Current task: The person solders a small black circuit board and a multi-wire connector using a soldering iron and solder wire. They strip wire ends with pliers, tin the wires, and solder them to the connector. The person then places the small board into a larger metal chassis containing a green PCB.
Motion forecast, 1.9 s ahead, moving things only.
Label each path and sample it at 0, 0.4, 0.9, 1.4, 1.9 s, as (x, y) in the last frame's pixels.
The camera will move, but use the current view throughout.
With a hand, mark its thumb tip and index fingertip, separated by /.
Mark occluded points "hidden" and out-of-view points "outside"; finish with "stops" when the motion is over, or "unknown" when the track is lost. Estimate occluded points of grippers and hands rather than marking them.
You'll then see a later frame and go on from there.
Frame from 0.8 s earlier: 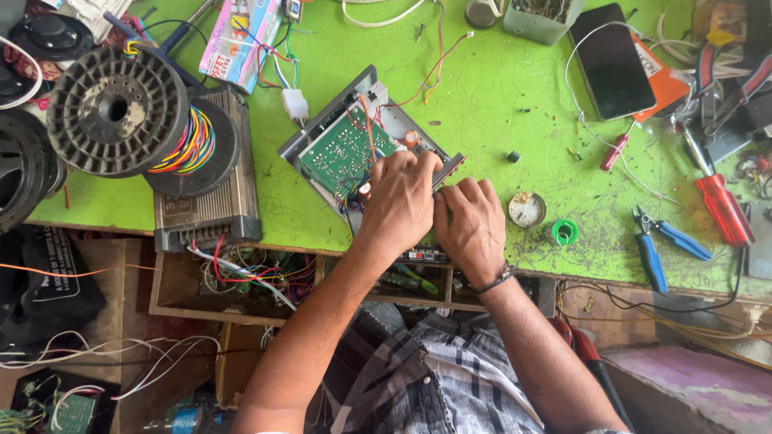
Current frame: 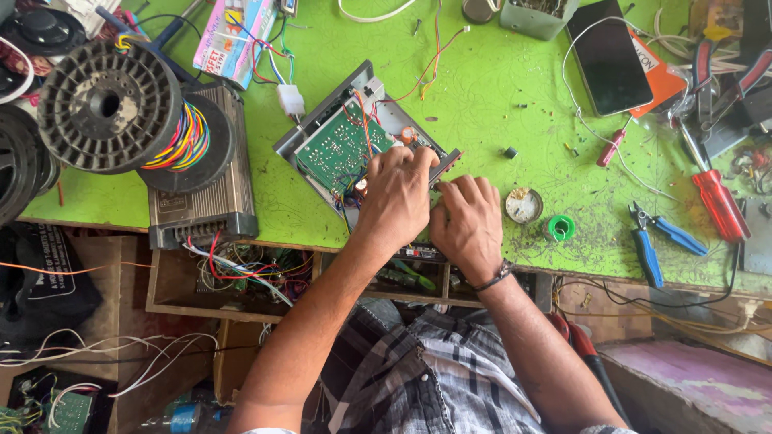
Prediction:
right hand: (440, 202)/(436, 185) (447, 201)/(439, 181) (455, 197)/(441, 180) (450, 263)/(474, 213) (455, 194)/(478, 161)

